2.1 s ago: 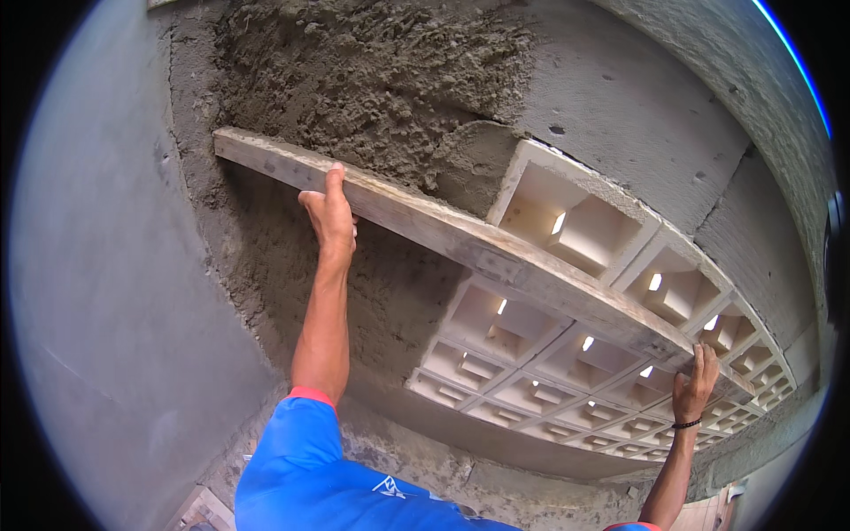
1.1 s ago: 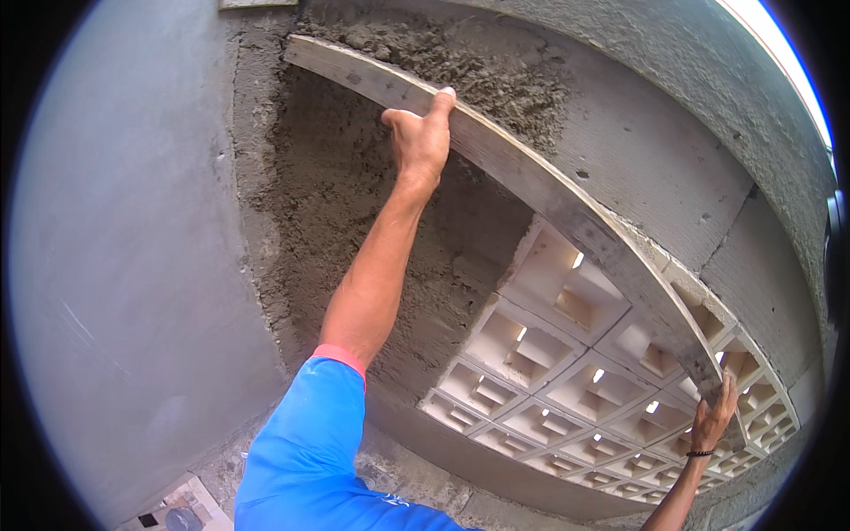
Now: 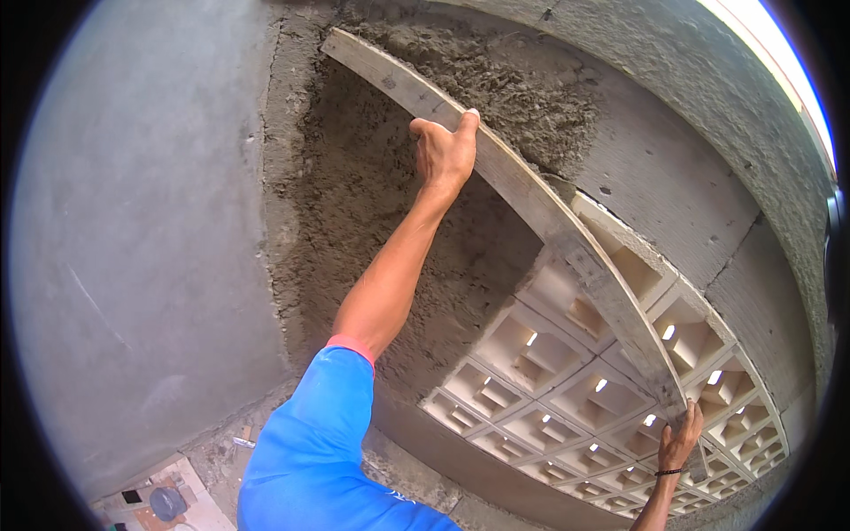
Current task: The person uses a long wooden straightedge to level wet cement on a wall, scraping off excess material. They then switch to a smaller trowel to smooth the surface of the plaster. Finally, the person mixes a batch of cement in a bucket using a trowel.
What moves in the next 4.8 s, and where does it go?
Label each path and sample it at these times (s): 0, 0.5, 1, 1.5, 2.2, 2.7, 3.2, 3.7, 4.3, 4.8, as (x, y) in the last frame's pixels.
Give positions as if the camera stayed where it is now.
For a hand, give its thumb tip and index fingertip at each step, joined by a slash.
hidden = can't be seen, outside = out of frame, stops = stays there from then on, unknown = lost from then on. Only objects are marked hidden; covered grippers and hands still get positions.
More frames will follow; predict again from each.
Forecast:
long wooden straightedge: (571, 242) (586, 236) (618, 236) (457, 382) (430, 476) (510, 516) (419, 392) (254, 265) (118, 365) (118, 356)
left hand: (475, 115)/(431, 129) (512, 112)/(461, 121) (572, 140)/(517, 145) (375, 315)/(371, 308) (352, 386)/(347, 396) (347, 418)/(351, 432) (275, 339)/(278, 339) (237, 282)/(206, 259) (102, 295)/(74, 310) (94, 281)/(69, 296)
right hand: (672, 433)/(692, 400) (675, 439)/(696, 407) (693, 449)/(713, 422) (630, 489)/(640, 462) (569, 530)/(568, 509) (587, 491)/(573, 458) (382, 360)/(377, 346) (230, 372)/(231, 363) (428, 456)/(434, 454) (411, 465)/(416, 466)

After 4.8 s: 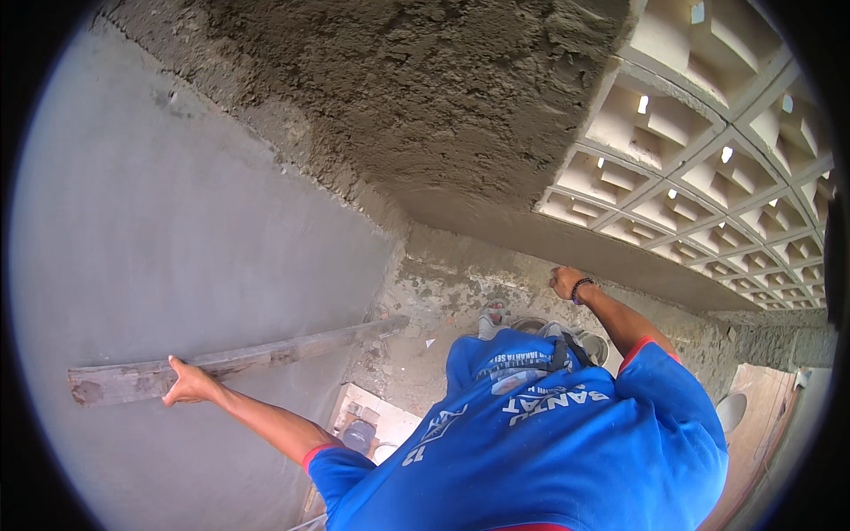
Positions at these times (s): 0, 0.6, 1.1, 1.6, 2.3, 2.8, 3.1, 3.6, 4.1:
long wooden straightedge: (246, 360) (253, 352) (256, 344) (275, 312) stops
left hand: (173, 354)/(170, 390) (170, 349)/(165, 390) (178, 329)/(160, 365) (178, 348)/(160, 399) (341, 349)/(323, 336) (408, 359)/(405, 358) (428, 374)/(423, 370) (408, 460)/(408, 458) (419, 460)/(410, 456)
right hand: (553, 283)/(557, 281) (582, 309)/(587, 310) (574, 317)/(579, 320) (592, 358)/(594, 356) (574, 449)/(571, 441) (540, 479)/(544, 471) (554, 478)/(554, 472) (618, 409)/(619, 405) (620, 417)/(621, 414)

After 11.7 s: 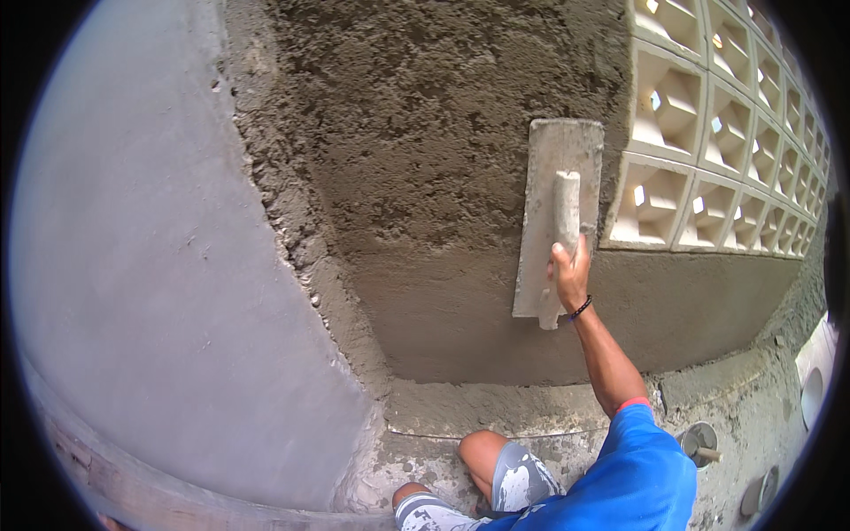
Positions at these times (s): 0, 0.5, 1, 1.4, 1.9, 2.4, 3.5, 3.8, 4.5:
rectangular plastering float: (560, 219) (397, 109) (370, 199) (356, 162) (343, 240) (249, 242) (291, 209) (343, 302) (313, 272)
right hand: (557, 242)/(561, 235) (373, 102)/(391, 104) (351, 210)/(370, 199) (331, 177)/(351, 168) (354, 254)/(357, 244) (265, 231)/(284, 220) (308, 200)/(320, 198) (355, 307)/(363, 301) (325, 263)/(337, 262)

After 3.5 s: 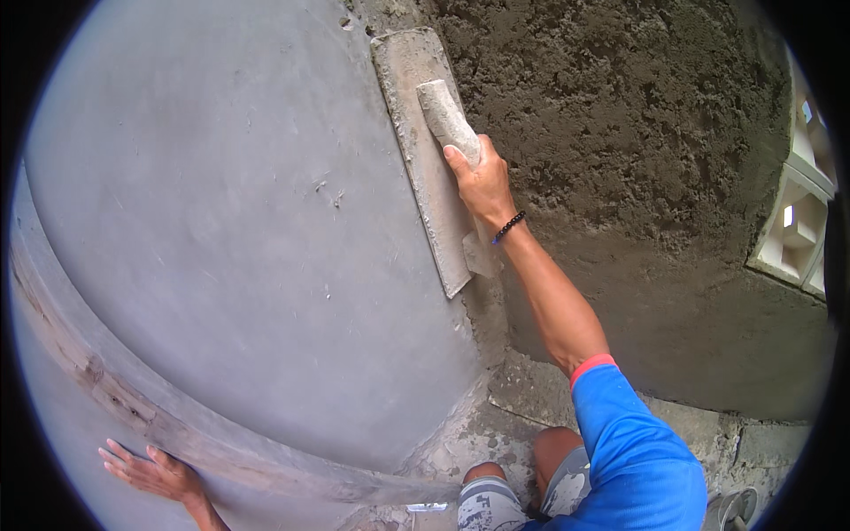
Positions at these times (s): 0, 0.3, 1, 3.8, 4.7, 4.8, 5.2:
rectangular plastering float: (432, 159) (475, 263) (449, 229) (530, 276) (546, 123) (529, 97) (455, 82)
right hand: (452, 151)/(464, 150) (486, 270)/(495, 265) (464, 222)/(476, 221) (522, 292)/(544, 264) (530, 125)/(563, 85) (514, 94)/(547, 57) (462, 62)/(477, 41)

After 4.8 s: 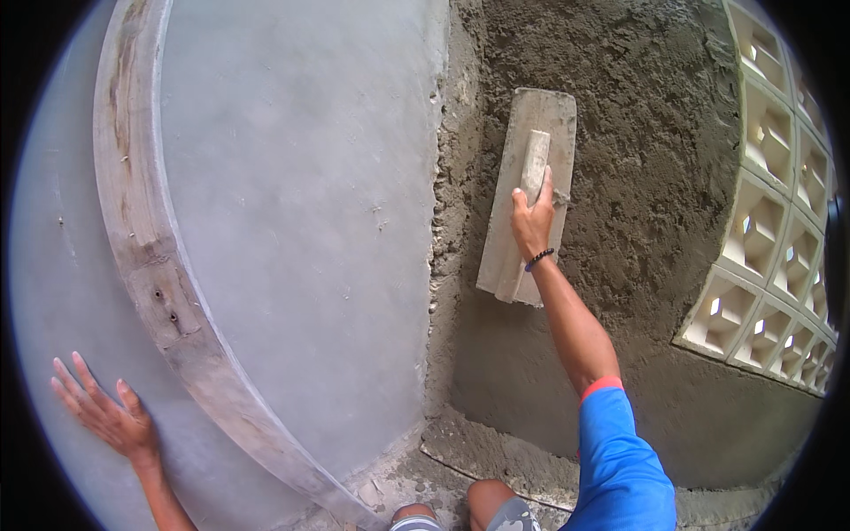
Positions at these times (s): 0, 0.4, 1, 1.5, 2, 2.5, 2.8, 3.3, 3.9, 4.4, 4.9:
rectangular plastering float: (529, 195) (487, 170) (427, 158) (465, 70) (452, 64) (433, 4) outside outside (514, 290) (640, 255) outside
left hand: (114, 383)/(74, 353) (112, 385)/(72, 356) (115, 380)/(73, 352) (129, 408)/(78, 384) unknown
right hand: (519, 190)/(551, 169) (500, 159)/(510, 145) (441, 130)/(452, 133) (476, 54)/(483, 70) (462, 63)/(474, 75) (455, 5)/(472, 16) outside outside (523, 275)/(539, 281) (655, 249)/(656, 230) outside

